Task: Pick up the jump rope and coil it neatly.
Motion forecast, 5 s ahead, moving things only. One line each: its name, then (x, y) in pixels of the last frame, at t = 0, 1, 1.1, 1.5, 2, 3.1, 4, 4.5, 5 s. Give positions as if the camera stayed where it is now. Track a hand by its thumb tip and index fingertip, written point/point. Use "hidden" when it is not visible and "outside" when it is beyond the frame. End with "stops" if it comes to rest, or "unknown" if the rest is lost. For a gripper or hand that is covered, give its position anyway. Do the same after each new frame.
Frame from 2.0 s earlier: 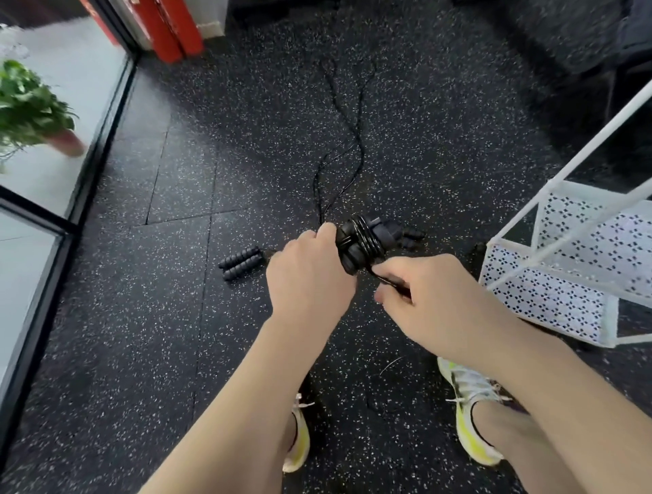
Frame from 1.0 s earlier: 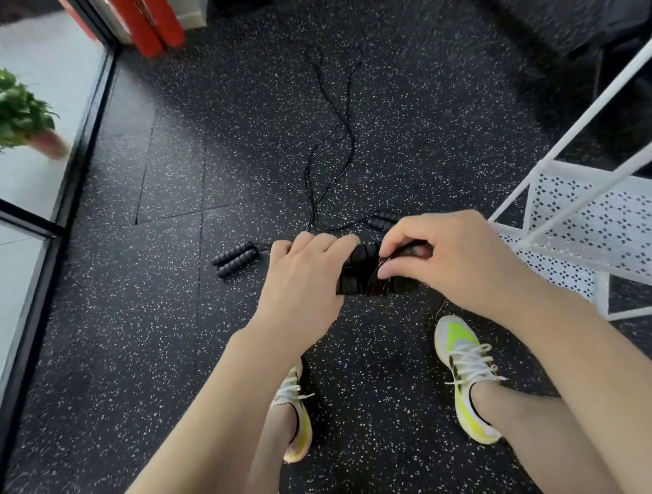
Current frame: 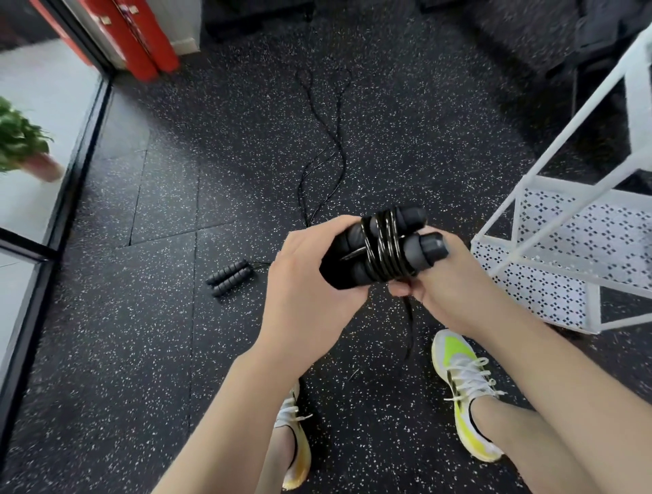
black jump rope with foam handles: (379, 247) (333, 257) (347, 264) (388, 311) (408, 303) (352, 252) (391, 309) (408, 294) (369, 235)
left hand: (362, 280)/(367, 223) (326, 282)/(313, 273) (328, 292)/(324, 273) (358, 316)/(376, 282) (381, 322)/(392, 268) (351, 284)/(330, 251) (365, 329)/(371, 279) (392, 333)/(393, 264) (368, 264)/(347, 225)
right hand: (387, 255)/(379, 255) (354, 303)/(384, 320) (358, 304)/(386, 320) (387, 297)/(390, 284) (410, 262)/(396, 260) (366, 291)/(366, 312) (389, 291)/(391, 283) (401, 249)/(387, 254) (368, 265)/(368, 286)

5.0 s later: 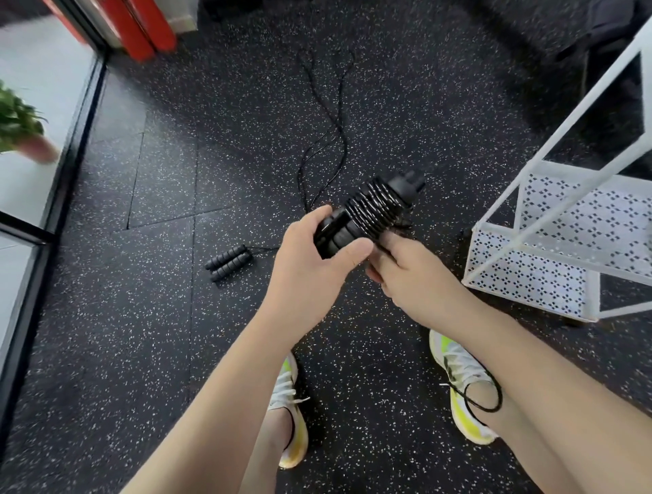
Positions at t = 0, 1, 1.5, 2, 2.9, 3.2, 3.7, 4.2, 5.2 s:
black jump rope with foam handles: (369, 214) (345, 244) (377, 287) (401, 304) (365, 206) (346, 213) (368, 207) (364, 199) (380, 212)
left hand: (367, 243)/(346, 204) (326, 271)/(323, 221) (348, 310)/(364, 257) (357, 321)/(376, 259) (348, 244)/(332, 196) (348, 248)/(314, 191) (363, 251)/(344, 212) (365, 243)/(337, 213) (384, 255)/(361, 221)
right hand: (368, 245)/(366, 267) (362, 266)/(347, 256) (373, 265)/(378, 264) (387, 263)/(383, 256) (356, 252)/(347, 266) (352, 279)/(346, 281) (396, 238)/(389, 254) (389, 224)/(384, 214) (386, 236)/(391, 231)

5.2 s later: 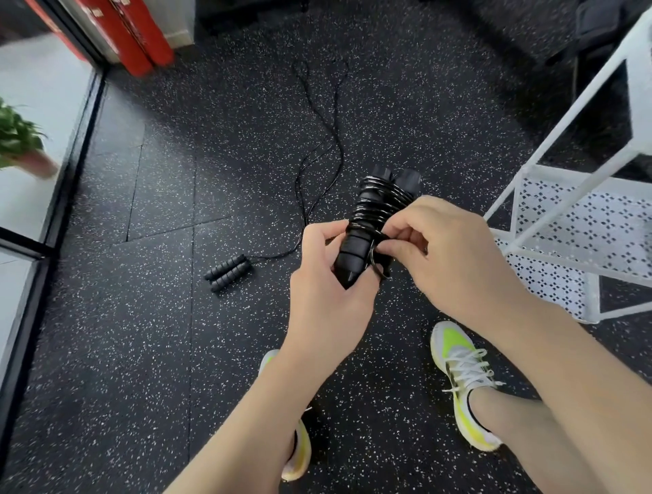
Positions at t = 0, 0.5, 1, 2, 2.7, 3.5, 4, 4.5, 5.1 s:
black jump rope with foam handles: (375, 222) (372, 224) (371, 228) (374, 232) (371, 244) (362, 244) (367, 223) (362, 234) (383, 225)
left hand: (380, 265)/(356, 232) (374, 265)/(364, 231) (362, 251)/(357, 233) (363, 256)/(354, 236) (370, 264)/(357, 243) (357, 263)/(349, 244) (352, 246)/(347, 229) (351, 246)/(342, 234) (364, 249)/(360, 232)
right hand: (382, 246)/(387, 241) (380, 244)/(386, 238) (381, 240)/(387, 237) (387, 257)/(375, 251) (384, 251)/(376, 256) (374, 256)/(376, 264) (389, 228)/(393, 227) (383, 231)/(373, 218) (413, 211)/(411, 211)

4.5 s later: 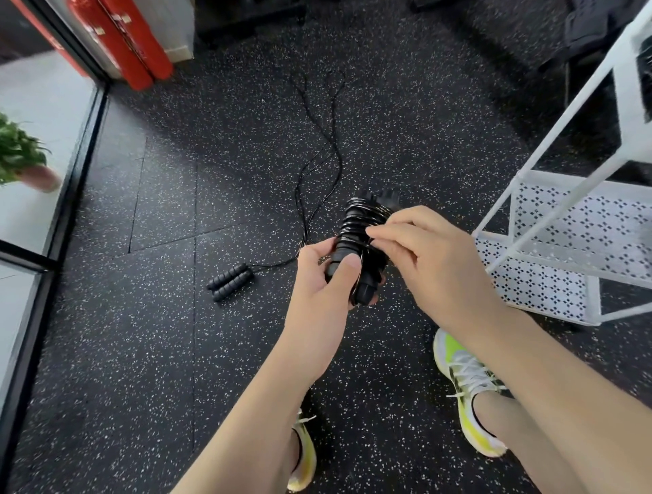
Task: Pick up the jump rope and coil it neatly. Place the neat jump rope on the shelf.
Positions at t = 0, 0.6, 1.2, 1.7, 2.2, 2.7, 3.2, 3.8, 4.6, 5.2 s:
black jump rope with foam handles: (362, 244) (376, 238) (433, 241) (631, 264) outside (638, 235) (644, 233) (623, 232) stops
left hand: (351, 256)/(342, 243) (364, 258)/(360, 241) (448, 266)/(424, 231) outside/(642, 257) outside outside/(631, 232) outside/(643, 231) (404, 266)/(404, 253) (232, 292)/(228, 281) (235, 292)/(228, 267)
right hand: (382, 240)/(372, 228) (411, 220)/(409, 220) (464, 221)/(453, 226) outside outside outside outside (456, 285)/(449, 296) (262, 291)/(262, 288) (256, 284)/(254, 274)

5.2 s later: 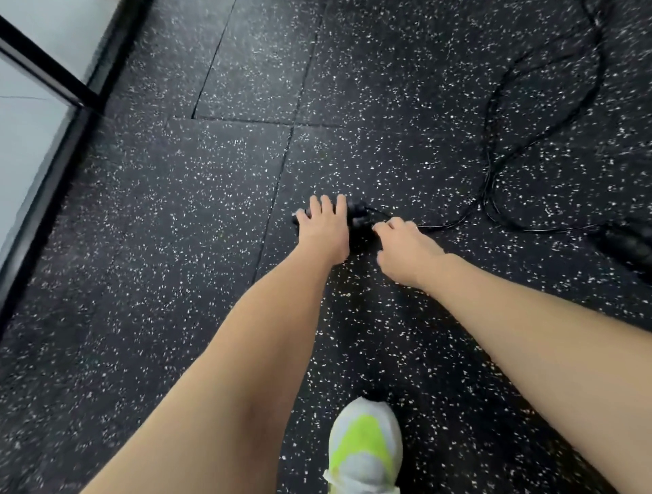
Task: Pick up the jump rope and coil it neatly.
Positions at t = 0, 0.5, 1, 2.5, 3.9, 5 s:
black jump rope with foam handles: (334, 218) (363, 240) outside hidden hidden hidden
left hand: (334, 244)/(335, 197) (376, 257)/(370, 228) unknown
right hand: (380, 249)/(379, 229) (446, 255)/(445, 216) unknown

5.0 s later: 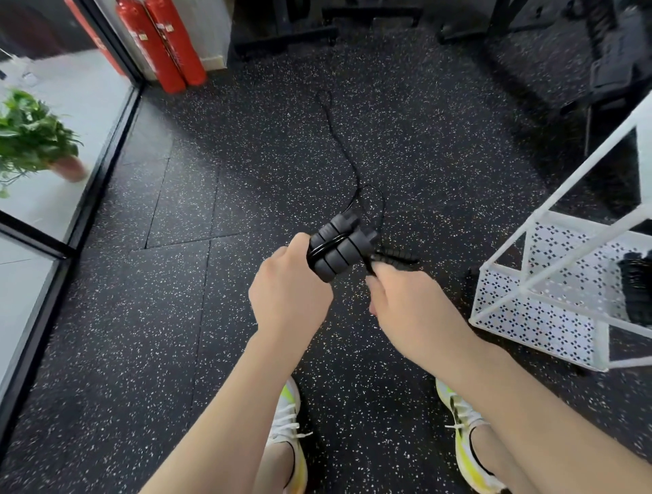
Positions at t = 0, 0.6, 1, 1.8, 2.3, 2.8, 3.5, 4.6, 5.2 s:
black jump rope with foam handles: (334, 250) (368, 298) (386, 310) (354, 245) (343, 261) (380, 301) (401, 305) (359, 252) (359, 269)
left hand: (311, 273)/(309, 255) (331, 304)/(345, 283) (348, 311)/(370, 286) (329, 264)/(329, 243) (314, 282)/(315, 261) (352, 297)/(364, 276) (362, 302)/(380, 275) (340, 268)/(335, 249) (337, 288)/(332, 264)
right hand: (368, 276)/(373, 291) (380, 282)/(381, 278) (404, 274)/(398, 271) (375, 269)/(367, 293) (365, 303)/(370, 314) (375, 286)/(377, 278) (404, 265)/(395, 275) (369, 279)/(370, 304) (362, 287)/(381, 321)

